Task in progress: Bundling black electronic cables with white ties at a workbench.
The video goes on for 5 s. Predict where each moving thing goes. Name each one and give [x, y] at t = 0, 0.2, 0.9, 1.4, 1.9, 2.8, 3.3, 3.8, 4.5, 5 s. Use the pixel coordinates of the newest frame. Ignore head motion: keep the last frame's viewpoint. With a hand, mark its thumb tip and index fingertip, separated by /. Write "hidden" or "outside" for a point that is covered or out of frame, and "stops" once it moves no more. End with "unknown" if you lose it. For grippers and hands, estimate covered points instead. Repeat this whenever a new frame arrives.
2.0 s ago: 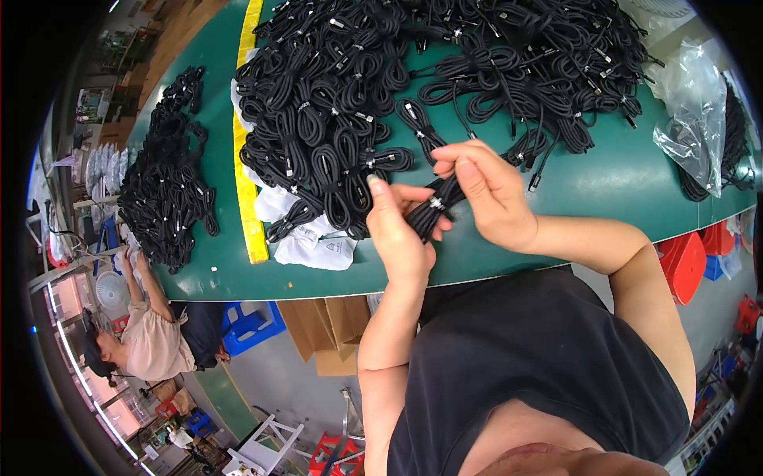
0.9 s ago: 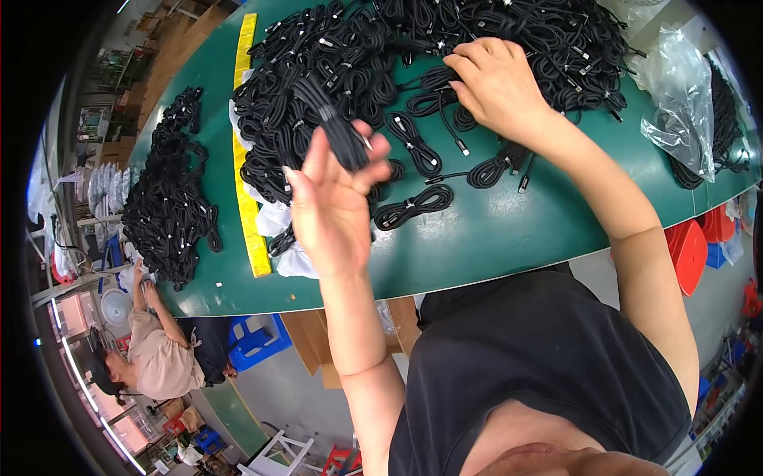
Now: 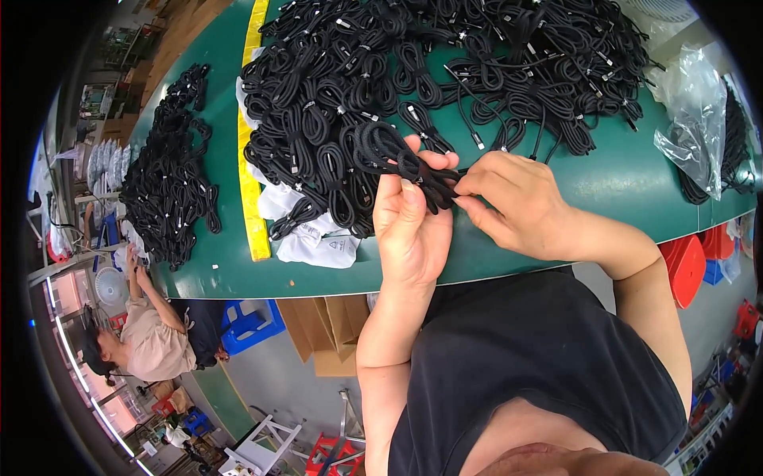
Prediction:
coiled black cable with white tie: [403, 164] [432, 173] [454, 193] [444, 213] [424, 193] [438, 202] [434, 198] [440, 209] [467, 195] [458, 188]
left hand: [408, 191]/[410, 140] [442, 200]/[437, 150] [418, 189]/[460, 174] [379, 173]/[432, 207] [423, 209]/[436, 180] [444, 219]/[441, 192] [438, 212]/[437, 184] [437, 219]/[460, 190] [456, 221]/[454, 184] [454, 210]/[447, 186]
right hand: [464, 208]/[471, 191] [466, 206]/[475, 194] [465, 161]/[452, 120] [465, 183]/[456, 178] [473, 210]/[468, 178] [478, 223]/[482, 211] [469, 215]/[468, 200] [474, 207]/[464, 159] [463, 162]/[475, 162] [477, 170]/[439, 153]

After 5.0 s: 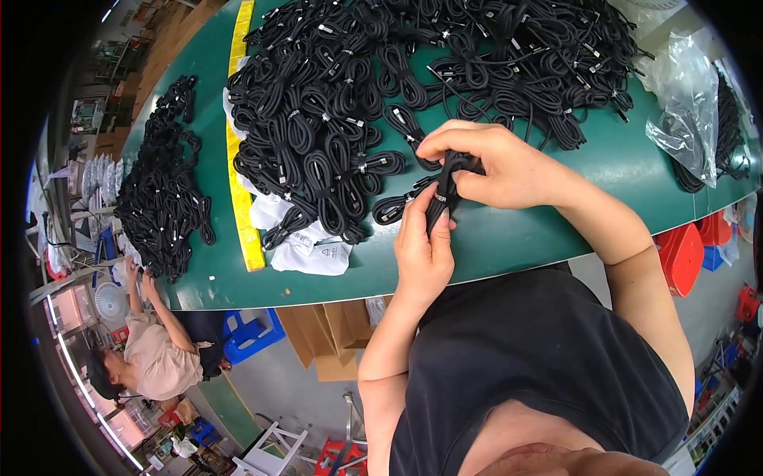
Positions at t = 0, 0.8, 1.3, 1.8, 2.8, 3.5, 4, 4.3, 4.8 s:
coiled black cable with white tie: [446, 190] [450, 200] [419, 175] hidden hidden hidden hidden hidden hidden
coiled black cable with white tie: [488, 140] [488, 140] [488, 140] [467, 181] [414, 156] [410, 155] [472, 197] [460, 161] [470, 168]
left hand: [444, 213]/[436, 188] [452, 220]/[465, 213] [437, 205]/[439, 204] [409, 162]/[407, 141] [417, 153]/[432, 134] [410, 149]/[426, 125] [457, 171]/[495, 164] [454, 169]/[456, 138] [443, 161]/[459, 142]
right hand: [465, 171]/[425, 156] [433, 158]/[403, 131] [430, 120]/[420, 117] [487, 162]/[471, 152] [473, 176]/[478, 166] [467, 169]/[469, 153] [469, 139]/[448, 123] [474, 99]/[446, 82] [552, 162]/[503, 148]

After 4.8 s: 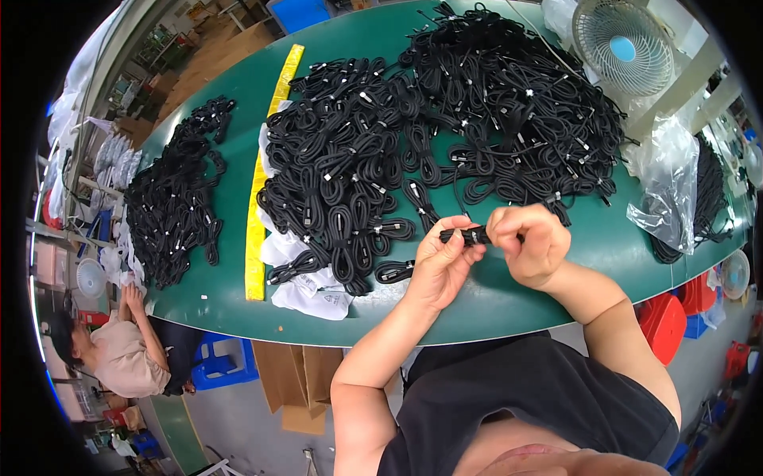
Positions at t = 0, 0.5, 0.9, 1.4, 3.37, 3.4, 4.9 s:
coiled black cable with white tie: [475, 236] [431, 229] [426, 233] [441, 222] [405, 193] [398, 193] hidden
left hand: [449, 233]/[463, 219] [416, 227]/[431, 202] [422, 236]/[421, 214] [440, 231]/[448, 217] [413, 212]/[416, 214] [409, 211]/[408, 211] [445, 255]/[448, 222]
right hand: [537, 234]/[501, 224] [482, 234]/[480, 218] [480, 250]/[484, 242] [462, 256]/[468, 240] [450, 185]/[444, 170] [449, 189]/[442, 171] [492, 262]/[492, 244]

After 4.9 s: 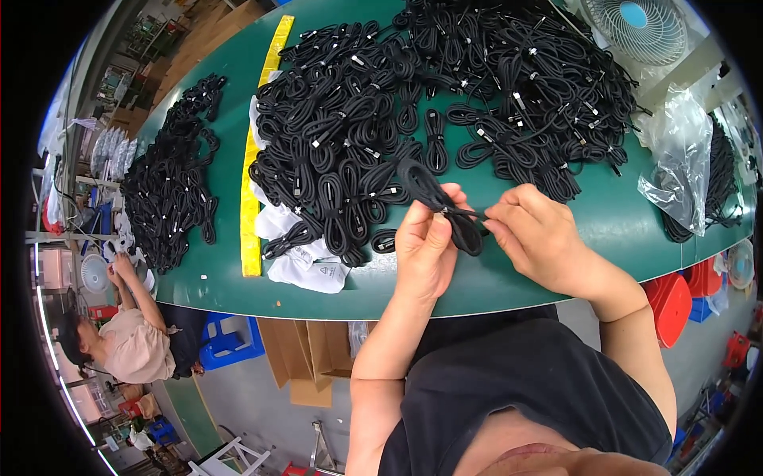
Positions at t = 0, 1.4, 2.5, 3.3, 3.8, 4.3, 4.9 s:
coiled black cable with white tie: [441, 207] [440, 216] [441, 223] [463, 217] [446, 230] [472, 233] [480, 245]
left hand: [444, 222]/[447, 185] [452, 243]/[452, 200] [445, 237]/[441, 208] [392, 226]/[425, 201] [385, 207]/[409, 205] [442, 215]/[455, 222] [457, 239]/[460, 238]
right hand: [496, 230]/[496, 210] [467, 238]/[464, 198] [484, 245]/[482, 221] [497, 201]/[487, 191] [479, 224]/[462, 227] [495, 204]/[476, 210] [484, 218]/[491, 224]

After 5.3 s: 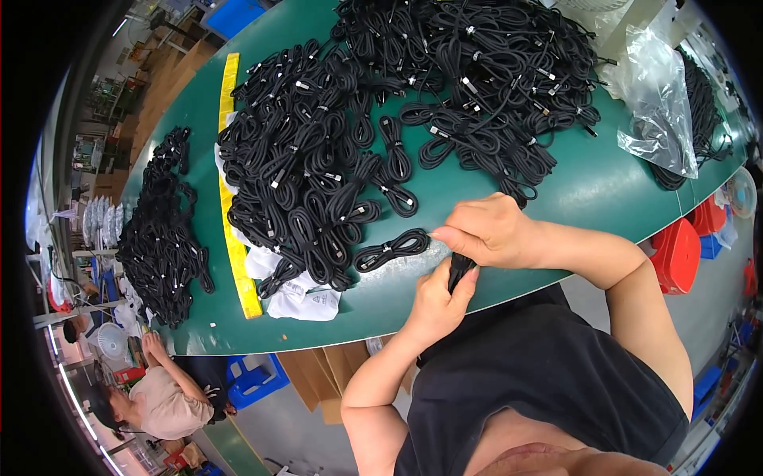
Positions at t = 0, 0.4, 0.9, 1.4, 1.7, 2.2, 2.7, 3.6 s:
coiled black cable with white tie: [460, 267] [248, 111] hidden hidden hidden hidden hidden hidden
coiled black cable with white tie: hidden [498, 153] [444, 198] [412, 219] [412, 215] [412, 218] [434, 243] [418, 258]
left hand: [477, 272]/[464, 268] [239, 128]/[265, 117] [422, 196]/[457, 181] [432, 236]/[430, 208] [435, 229]/[434, 209] [419, 231]/[427, 206] [437, 263]/[431, 225] [398, 261]/[419, 226]
right hand: [440, 240]/[462, 235] [486, 156]/[481, 120] [461, 237]/[467, 193] [456, 235]/[454, 225] [452, 236]/[449, 226] [453, 246]/[453, 236] [451, 237]/[435, 209] [456, 284]/[433, 274]

